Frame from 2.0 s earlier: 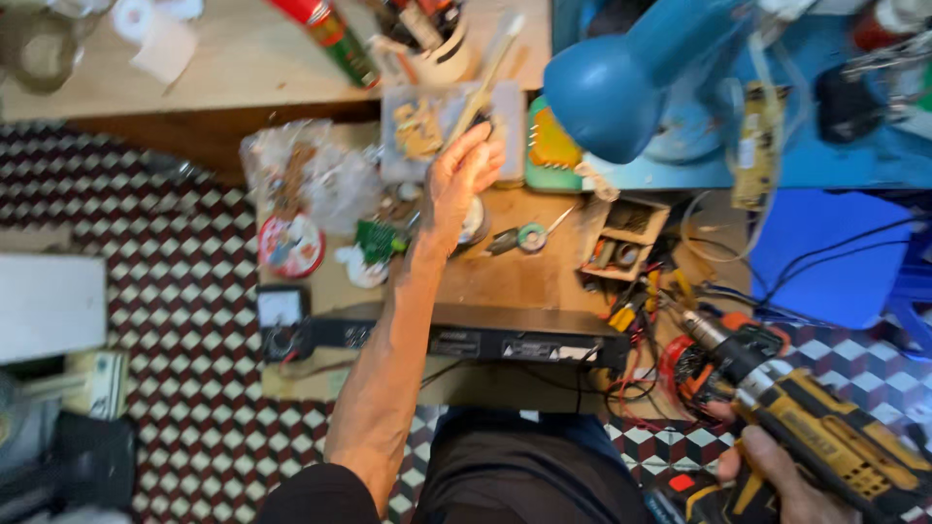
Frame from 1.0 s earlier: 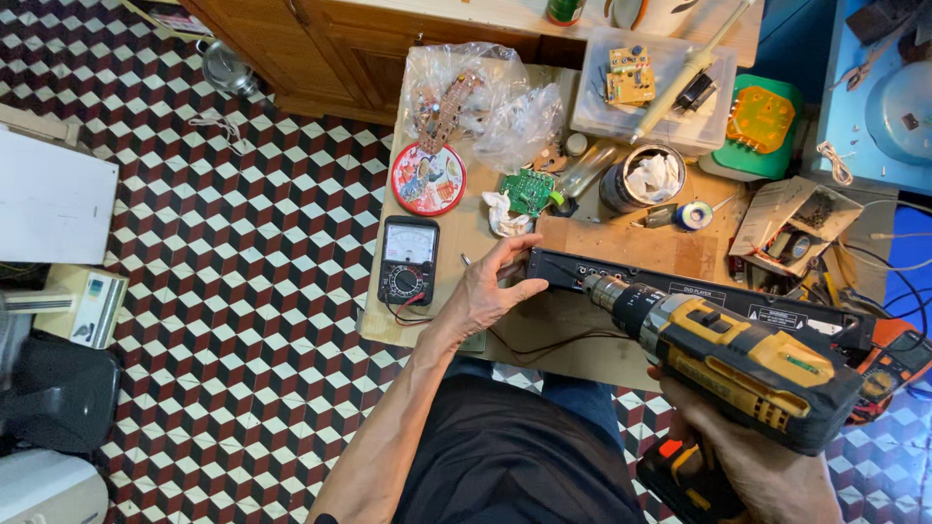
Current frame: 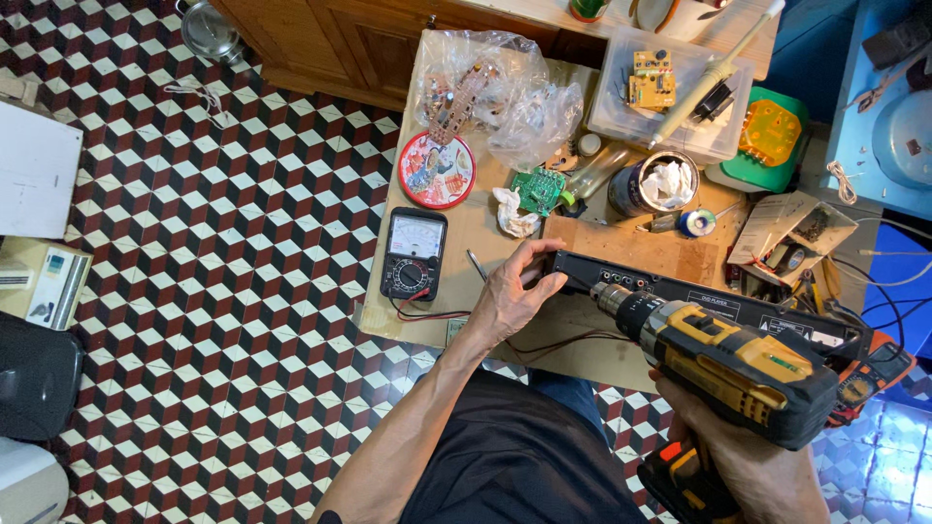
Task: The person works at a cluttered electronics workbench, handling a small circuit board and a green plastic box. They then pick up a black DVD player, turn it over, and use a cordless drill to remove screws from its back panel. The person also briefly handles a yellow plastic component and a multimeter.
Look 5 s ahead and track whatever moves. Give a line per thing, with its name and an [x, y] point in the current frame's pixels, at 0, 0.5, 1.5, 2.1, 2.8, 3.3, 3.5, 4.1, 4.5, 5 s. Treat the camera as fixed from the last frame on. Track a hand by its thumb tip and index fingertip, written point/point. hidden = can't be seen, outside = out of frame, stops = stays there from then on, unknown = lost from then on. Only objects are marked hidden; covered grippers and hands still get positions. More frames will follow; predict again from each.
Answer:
yellow and black cordless drill: [728, 376] [698, 333] [650, 275] [659, 273] [765, 373] outside outside outside outside outside
black DVD player: [711, 303] [707, 297] [713, 304] [669, 316] [669, 293] [697, 313] stops
left hand: [563, 277]/[560, 245] [561, 276]/[558, 244] [565, 286]/[557, 261] [566, 281]/[559, 260] [557, 271]/[551, 262] [695, 251]/[691, 239] [859, 197]/[854, 189] [866, 159]/[862, 152] [761, 175]/[750, 171] [612, 241]/[594, 224]
right hand: [668, 388]/[676, 371] [676, 374]/[668, 337] [699, 324]/[686, 268] [679, 334]/[692, 276] [712, 405]/[729, 362] [882, 423]/[875, 405] [930, 418]/[919, 396] outside/[927, 377] outside/[925, 379] outside

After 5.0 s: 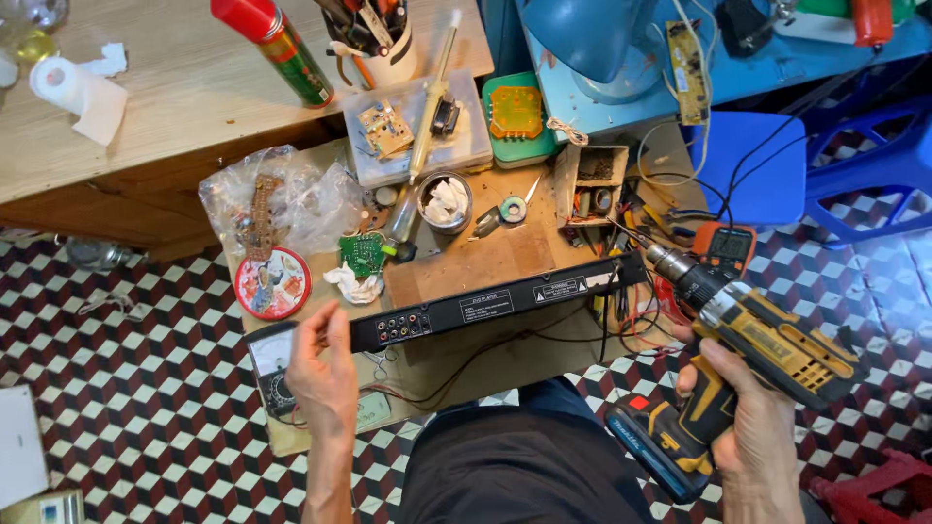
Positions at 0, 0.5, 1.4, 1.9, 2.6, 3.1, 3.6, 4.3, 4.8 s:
yellow and black cordless drill: [750, 352] [794, 388] [797, 294] [747, 274] [743, 239] [751, 196] [795, 176] [789, 221] [728, 253]
black DVD player: [481, 307] [473, 304] [492, 296] [488, 291] [480, 286] [404, 301] [430, 358] [421, 380] [405, 380]
left hand: [338, 316]/[331, 305] [590, 321]/[581, 276] [612, 275]/[592, 237] [603, 276]/[596, 236] [514, 321]/[464, 313] [427, 380]/[353, 401] [434, 446]/[365, 442] [478, 317]/[420, 321] [468, 312]/[418, 327]
right hand: [709, 346]/[716, 317] [758, 376]/[762, 348] [775, 311]/[750, 302] [731, 292]/[710, 294] [717, 265]/[694, 259] [718, 225]/[685, 203] [748, 227]/[707, 201] [735, 315]/[704, 274] [679, 344]/[678, 309]

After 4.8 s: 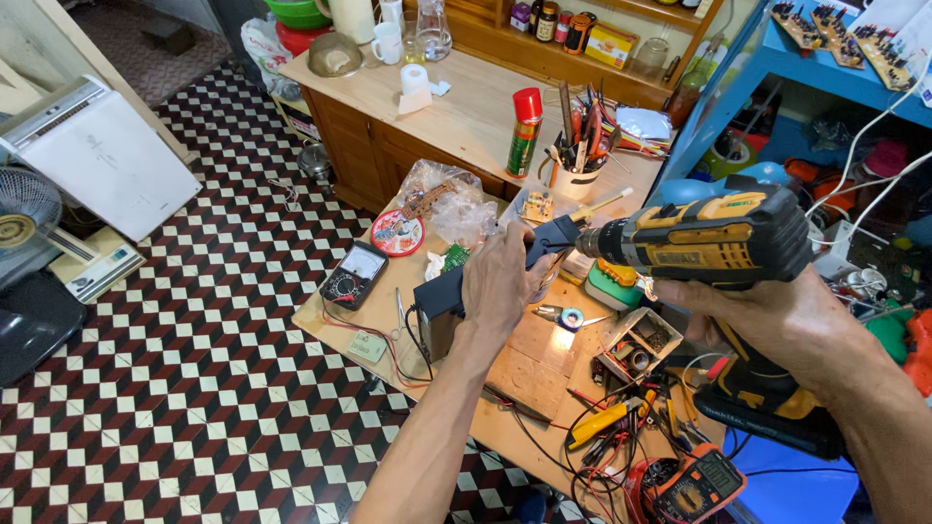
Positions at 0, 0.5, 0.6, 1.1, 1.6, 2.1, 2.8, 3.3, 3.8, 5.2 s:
yellow and black cordless drill: [714, 250] [712, 245] [711, 247] [711, 243] [627, 131] [625, 122] [615, 141] [675, 169] [652, 401] [585, 328]
black DVD player: [473, 284] [469, 285] [469, 285] [469, 285] [477, 282] [477, 276] [477, 280] [483, 279] [498, 266] [489, 265]
left hand: [551, 258]/[526, 237] [548, 257]/[524, 235] [548, 258]/[524, 234] [549, 257]/[525, 232] [551, 259]/[540, 236] [552, 253]/[536, 230] [547, 240]/[532, 232] [549, 239]/[535, 234] [541, 220]/[522, 221] [531, 214]/[518, 228]
right hand: [658, 287]/[671, 286] [664, 283]/[672, 280] [662, 283]/[669, 276] [657, 287]/[666, 268] [621, 203]/[633, 192] [622, 196]/[635, 189] [616, 214]/[650, 210] [636, 233]/[644, 203] [630, 393]/[628, 393] [535, 237]/[532, 231]

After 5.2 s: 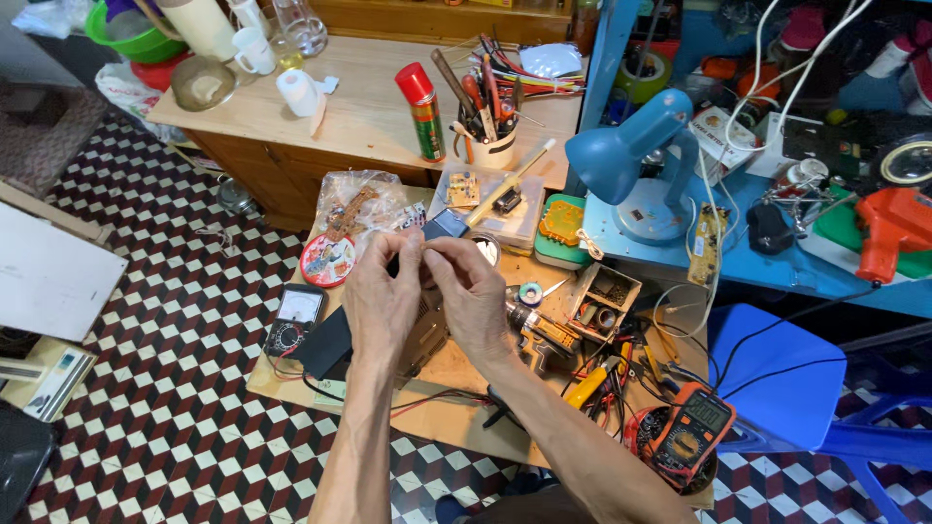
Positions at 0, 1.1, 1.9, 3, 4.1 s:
black DVD player: [386, 306] [397, 294] [413, 297] [483, 407] [397, 435]
left hand: [415, 236]/[410, 251] [435, 242]/[414, 233] [438, 239]/[428, 222] [273, 390]/[324, 388] [344, 508]/[342, 501]
right hand: [431, 256]/[427, 249] [614, 229]/[612, 234] [543, 298]/[522, 306] [606, 420]/[594, 390] [527, 357]/[542, 370]

